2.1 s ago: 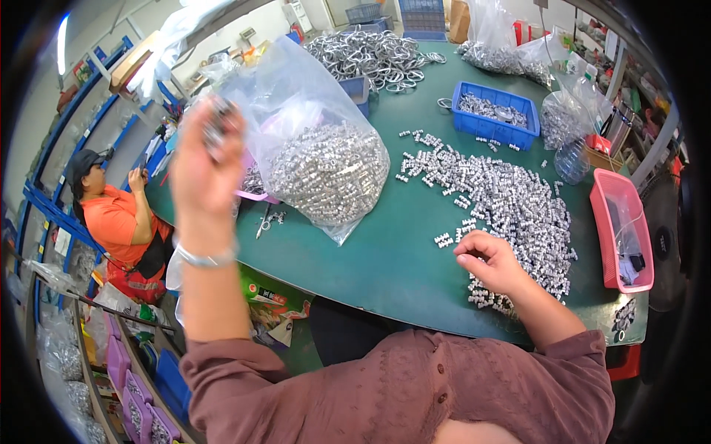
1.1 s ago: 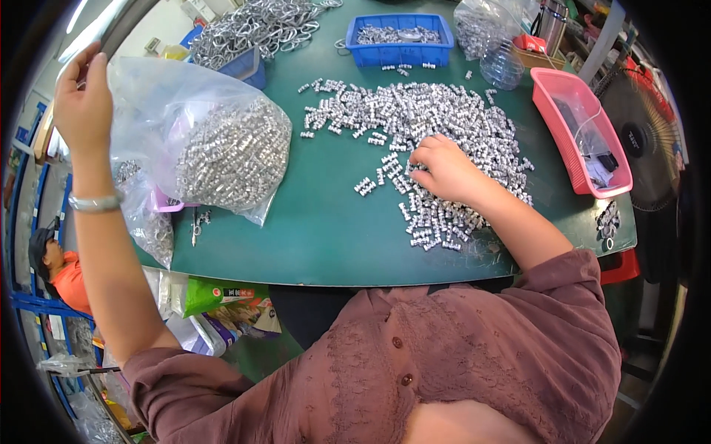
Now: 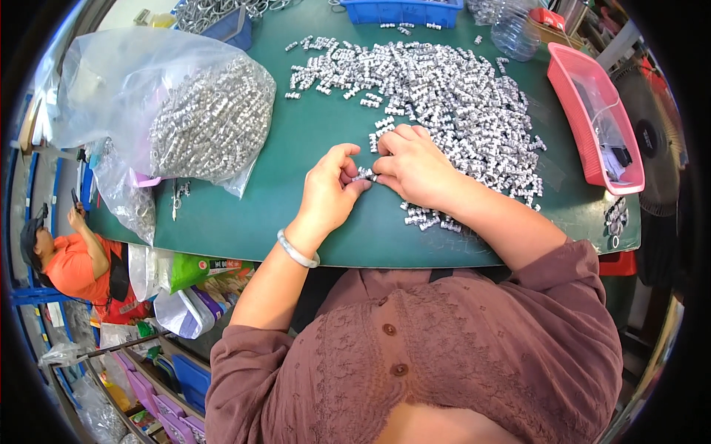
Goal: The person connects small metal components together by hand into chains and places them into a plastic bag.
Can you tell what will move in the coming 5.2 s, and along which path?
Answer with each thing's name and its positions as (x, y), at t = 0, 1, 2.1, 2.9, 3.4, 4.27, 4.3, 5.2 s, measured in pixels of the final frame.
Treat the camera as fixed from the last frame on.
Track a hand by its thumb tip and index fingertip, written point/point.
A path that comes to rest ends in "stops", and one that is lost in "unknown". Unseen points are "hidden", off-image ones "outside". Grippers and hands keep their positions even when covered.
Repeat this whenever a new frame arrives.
handful of small silver metal parts: (362, 174) (339, 180) (352, 187) (347, 195) (355, 195) (351, 178) (351, 178) (357, 199)
left hand: (364, 183)/(358, 154) (339, 180)/(344, 163) (345, 175)/(356, 173) (341, 171)/(355, 168) (351, 171)/(361, 169) (333, 169)/(355, 153) (333, 170)/(354, 153) (359, 177)/(363, 170)
right hand: (383, 182)/(384, 173) (389, 176)/(384, 173) (387, 168)/(379, 143) (387, 164)/(386, 157) (379, 169)/(378, 163) (400, 162)/(394, 149) (401, 163)/(394, 150) (394, 165)/(391, 157)

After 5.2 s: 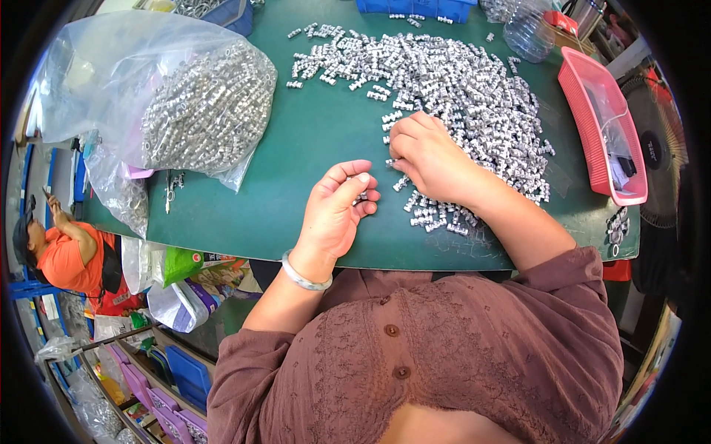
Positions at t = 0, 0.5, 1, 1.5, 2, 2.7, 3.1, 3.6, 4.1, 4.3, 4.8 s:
left hand: (363, 174)/(367, 166) (352, 161)/(361, 173) (350, 161)/(363, 177) (348, 165)/(364, 164) (361, 168)/(369, 165) (353, 165)/(365, 159) (349, 161)/(367, 160) (351, 164)/(365, 164) (349, 165)/(361, 163) (355, 162)/(365, 160) (348, 161)/(362, 161)
right hand: (399, 162)/(397, 153) (386, 182)/(381, 170) (409, 151)/(408, 139) (402, 152)/(400, 140) (403, 154)/(394, 147) (406, 154)/(405, 149) (391, 163)/(388, 150) (411, 151)/(413, 139) (403, 147)/(407, 136) (390, 163)/(388, 149) (415, 151)/(417, 140)

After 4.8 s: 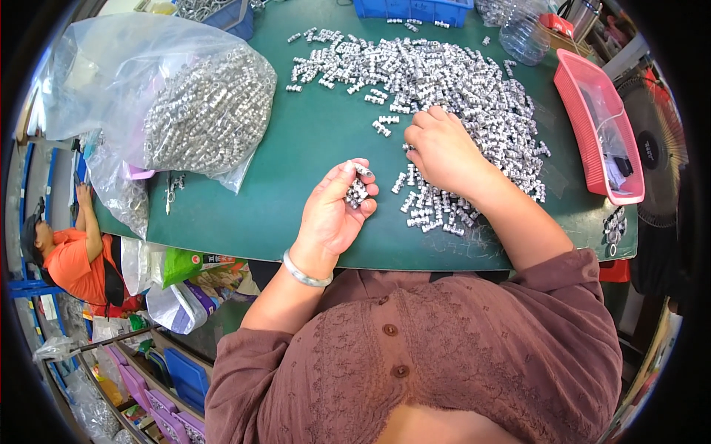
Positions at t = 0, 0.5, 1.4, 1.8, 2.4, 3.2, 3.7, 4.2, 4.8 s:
left hand: (346, 163)/(361, 163) (342, 164)/(356, 169) (355, 169)/(362, 162) (349, 167)/(357, 161) (362, 174)/(363, 167) (348, 163)/(357, 163) (350, 162)/(363, 156) (349, 162)/(363, 158) (344, 163)/(358, 164)
right hand: (413, 154)/(415, 143) (391, 161)/(396, 151) (399, 136)/(398, 127) (399, 147)/(388, 132) (401, 157)/(397, 143) (385, 160)/(383, 153) (384, 157)/(374, 147) (398, 172)/(391, 153) (392, 173)/(391, 162)

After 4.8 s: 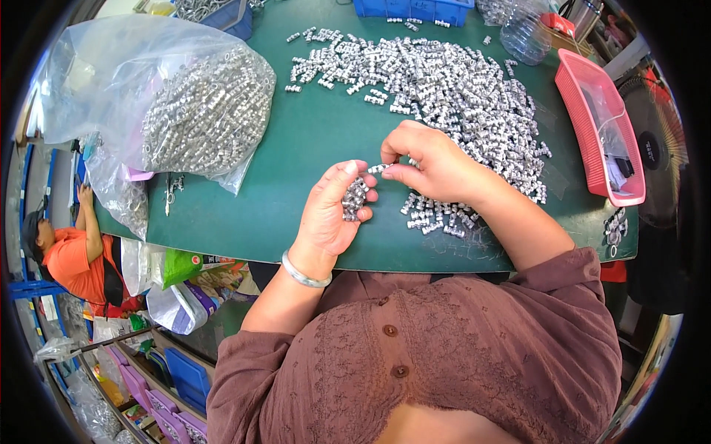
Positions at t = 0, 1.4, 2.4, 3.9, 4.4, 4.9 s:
left hand: (344, 164)/(358, 165) (359, 167)/(371, 174) (340, 163)/(355, 158) (352, 172)/(359, 168) (353, 164)/(370, 170) (349, 164)/(364, 168)
right hand: (392, 174)/(392, 163) (396, 178)/(394, 167) (401, 161)/(403, 150) (425, 151)/(420, 151) (393, 169)/(390, 157) (394, 179)/(385, 158)

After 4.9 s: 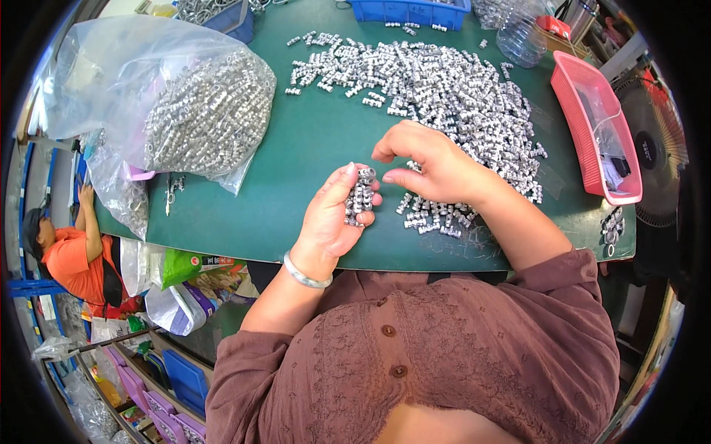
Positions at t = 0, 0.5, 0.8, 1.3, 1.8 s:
left hand: (347, 165)/(362, 169) (351, 165)/(370, 179) (353, 164)/(372, 178) (340, 175)/(359, 157) (362, 171)/(376, 172)
right hand: (391, 179)/(382, 158) (385, 169)/(382, 163) (386, 169)/(384, 163) (419, 178)/(414, 164) (400, 181)/(380, 158)

